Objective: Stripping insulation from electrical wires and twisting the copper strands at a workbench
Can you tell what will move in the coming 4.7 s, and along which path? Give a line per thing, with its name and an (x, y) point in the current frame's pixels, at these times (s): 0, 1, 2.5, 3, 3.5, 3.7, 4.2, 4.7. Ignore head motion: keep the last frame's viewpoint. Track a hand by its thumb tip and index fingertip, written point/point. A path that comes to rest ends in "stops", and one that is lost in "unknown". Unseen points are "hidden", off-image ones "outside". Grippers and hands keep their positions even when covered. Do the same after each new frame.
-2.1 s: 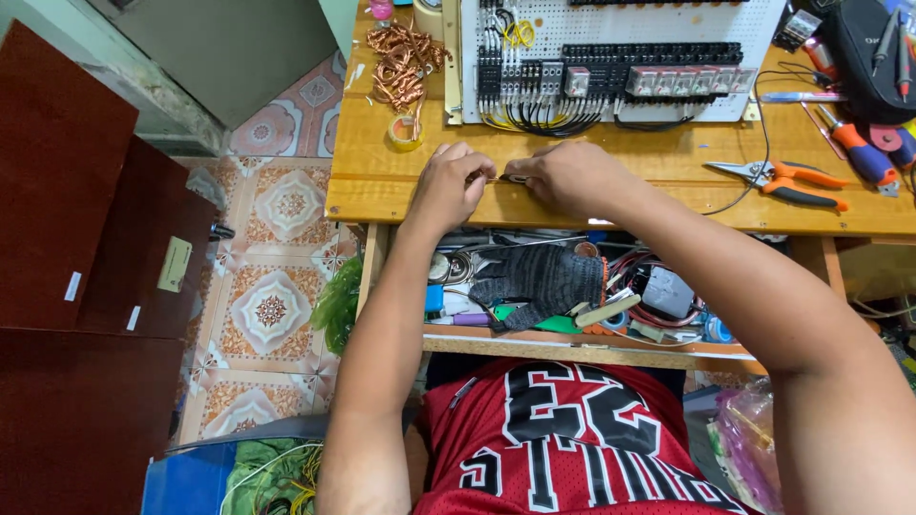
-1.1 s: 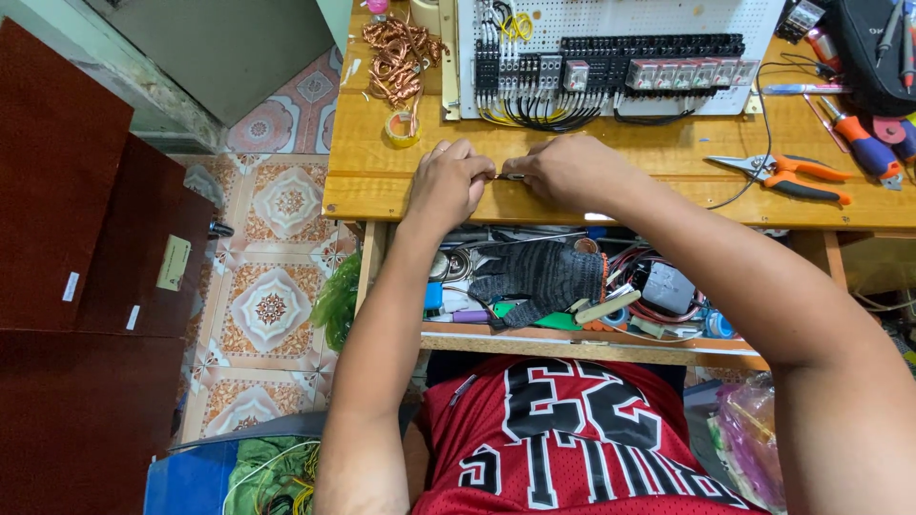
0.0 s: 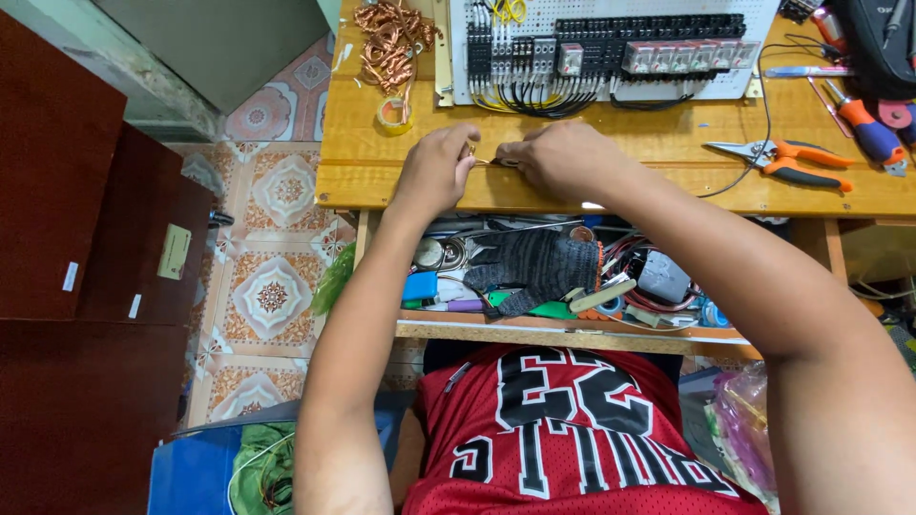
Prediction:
thin black wire with copper core: (714, 192) (687, 196) (678, 201) stops
grey utility knife: (510, 163) (507, 163) (496, 184) (490, 183) (493, 182) (493, 182) hidden hidden
left hand: (469, 161)/(476, 144) (472, 157)/(465, 162) (461, 180)/(459, 185) (463, 176)/(460, 180) (464, 175)/(462, 180) (465, 176)/(461, 179) stops
right hand: (522, 166)/(508, 159) (522, 168)/(509, 161) (521, 192)/(503, 181) (515, 188)/(499, 180) (513, 186)/(505, 182) (512, 187)/(504, 185) (515, 187)/(510, 188) (513, 189)/(503, 184)

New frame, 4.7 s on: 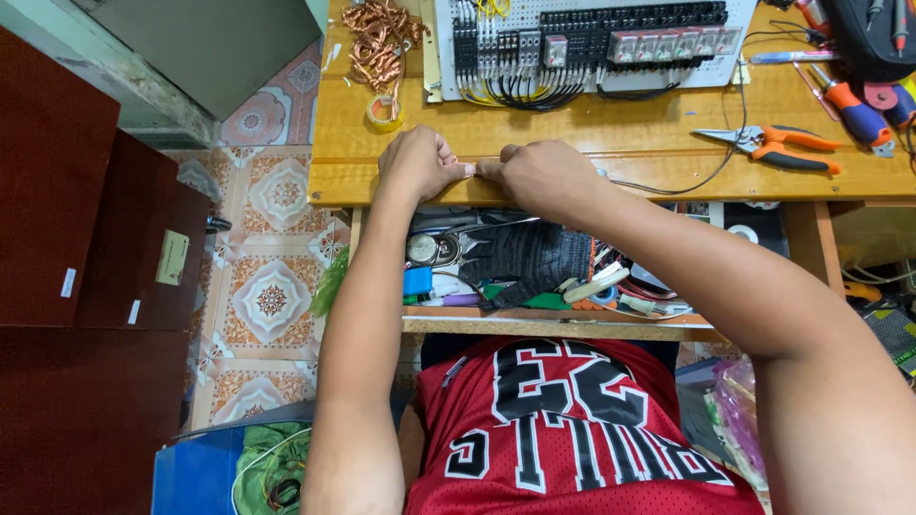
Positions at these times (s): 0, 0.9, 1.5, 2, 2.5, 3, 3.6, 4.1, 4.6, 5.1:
thin black wire with copper core: (667, 192) (672, 193) (681, 193) (678, 194) (678, 193) (685, 194) stops
left hand: (462, 174)/(451, 173) (462, 172)/(450, 174) (464, 172)/(452, 173) (465, 174)/(452, 171) (470, 174)/(471, 162) (475, 175)/(473, 170) (481, 165)/(470, 171) (477, 165)/(469, 174) stops
right hand: (505, 182)/(495, 178) (514, 180)/(519, 188) (519, 181)/(508, 176) (516, 180)/(503, 177) (509, 177)/(515, 178) (510, 181)/(509, 179) (515, 175)/(503, 166) (509, 178)/(498, 170) (509, 180)/(504, 176) (508, 177)/(508, 176)

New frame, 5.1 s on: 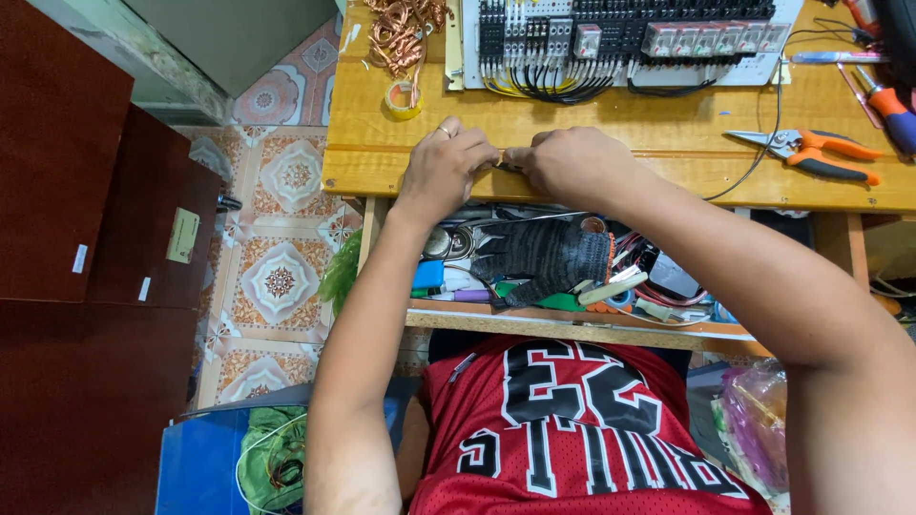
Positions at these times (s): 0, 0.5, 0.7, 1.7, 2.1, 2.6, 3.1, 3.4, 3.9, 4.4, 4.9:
thin black wire with copper core: (719, 195) (718, 196) (718, 195) (718, 195) (732, 201) (693, 205) (639, 193) (841, 214) (827, 212) (831, 217) (823, 220)
grey utility knife: (514, 167) (514, 167) (514, 167) (530, 165) (557, 192) (571, 232) (584, 270) stops
left hand: (493, 156)/(490, 165) (492, 155)/(489, 168) (493, 155)/(491, 167) (487, 157)/(487, 159) (489, 138)/(491, 138) (527, 137)/(531, 147) (594, 167)/(606, 167) (595, 165)/(603, 168) (611, 169)/(614, 181) (613, 162)/(609, 154) (625, 175)/(611, 180)
right hand: (527, 172)/(527, 171) (527, 176)/(527, 171) (528, 174)/(529, 170) (536, 176)/(523, 148) (553, 210)/(553, 199) (552, 229)/(555, 217) (599, 148)/(591, 141) (595, 153)/(590, 149) (620, 135)/(616, 147) (613, 141)/(618, 131) (618, 132)/(619, 141)

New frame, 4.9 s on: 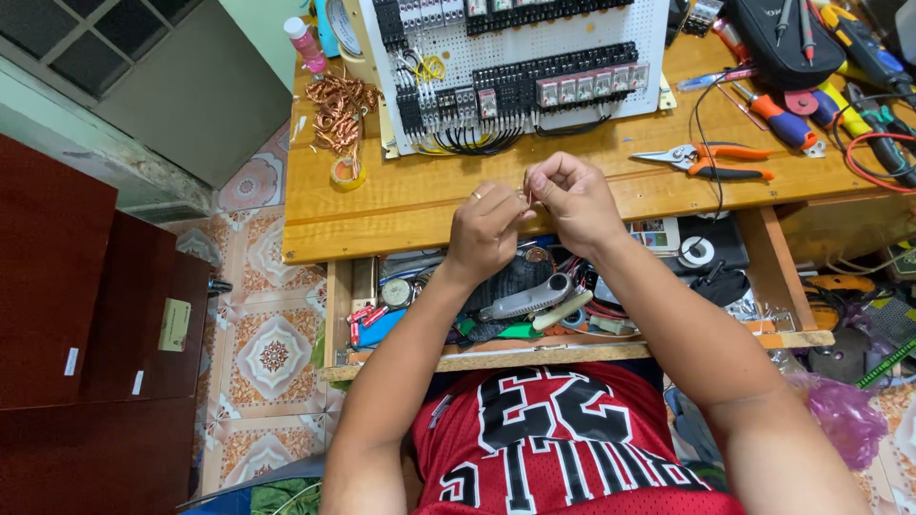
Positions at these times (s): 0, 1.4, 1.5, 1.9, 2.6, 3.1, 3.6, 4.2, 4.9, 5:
thin black wire with copper core: (711, 222) (657, 246) (656, 244) (655, 249) (654, 250) (657, 249) (659, 250) (661, 241) stops
left hand: (535, 210)/(525, 216) (489, 200)/(498, 213) (486, 195)/(494, 208) (482, 188)/(488, 200) (484, 188)/(488, 203) (478, 189)/(483, 201) (483, 192)/(486, 200) (496, 197)/(497, 195) (490, 194)/(487, 198) (484, 188)/(481, 193)
right hand: (531, 173)/(535, 180) (512, 204)/(504, 197) (511, 205)/(502, 203) (509, 218)/(502, 221) (510, 222)/(508, 231) (505, 229)/(502, 222) (508, 223)/(508, 213) (516, 210)/(509, 197) (496, 213)/(503, 213) (493, 212)/(501, 215)

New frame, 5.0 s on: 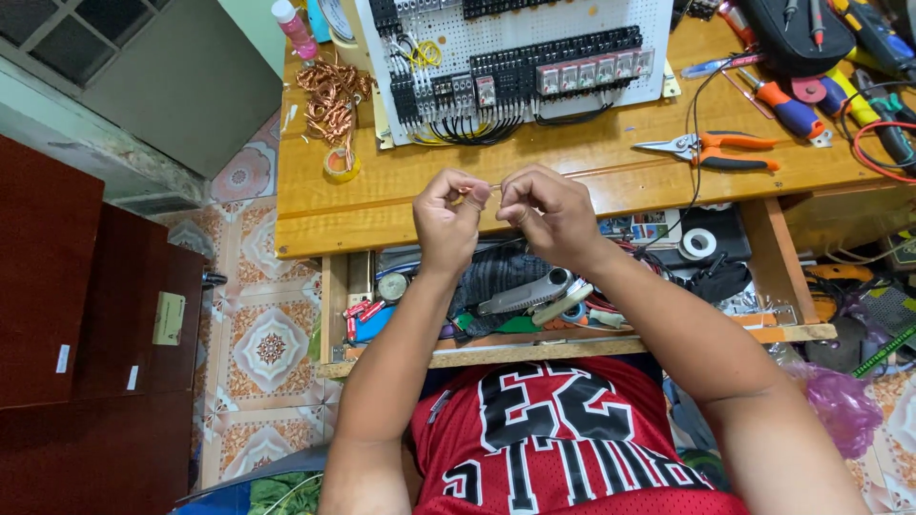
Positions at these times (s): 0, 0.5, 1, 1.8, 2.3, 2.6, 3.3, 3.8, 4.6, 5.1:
thin black wire with copper core: (664, 236) (662, 229) (635, 226) (626, 224) (635, 232) (637, 232) (652, 222) (639, 219) (641, 217) (668, 213)
left hand: (484, 180)/(482, 185) (479, 174)/(478, 176) (440, 164)/(439, 174) (468, 180)/(469, 187) (464, 176)/(463, 181) (461, 176)/(460, 184) (459, 185)/(465, 189) (464, 188)/(462, 192) (479, 190)/(466, 193) (507, 208)/(494, 203)
right hand: (494, 205)/(503, 208) (483, 206)/(491, 212) (502, 194)/(510, 189) (479, 218)/(486, 234) (470, 220)/(483, 236) (476, 219)/(488, 237) (519, 180)/(505, 189) (518, 194)/(509, 195) (509, 199)/(510, 204) (516, 189)/(511, 199)

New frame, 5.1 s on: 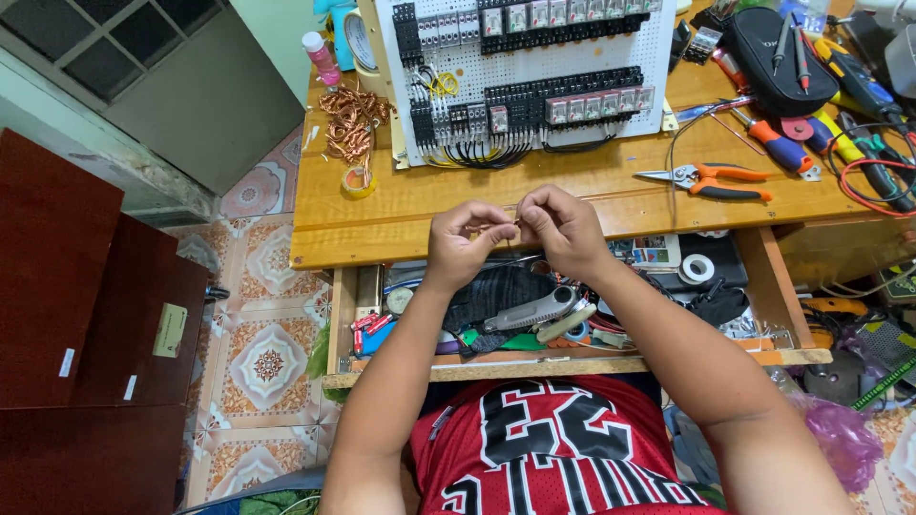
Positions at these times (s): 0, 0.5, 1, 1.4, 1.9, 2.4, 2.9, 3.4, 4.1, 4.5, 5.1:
thin black wire with copper core: (667, 232) (667, 236) (684, 251) (701, 250) (549, 104) (566, 195) (618, 181) (594, 189) (586, 183) (585, 180) (592, 192)
left hand: (515, 224)/(502, 218) (498, 205)/(495, 205) (485, 201)/(486, 185) (489, 208)/(491, 208) (389, 165)/(398, 173) (407, 212)/(412, 209) (459, 214)/(459, 213) (457, 216)/(457, 215) (442, 216)/(448, 220) (441, 220)/(447, 226) (441, 226)/(445, 233)
right hand: (523, 206)/(518, 215) (504, 228)/(501, 209) (517, 215)/(516, 212) (534, 202)/(549, 207) (641, 51)/(668, 70) (678, 123)/(674, 115) (537, 211)/(516, 189) (472, 217)/(474, 214) (477, 216)/(469, 220) (477, 217)/(468, 224) (484, 233)/(476, 236)

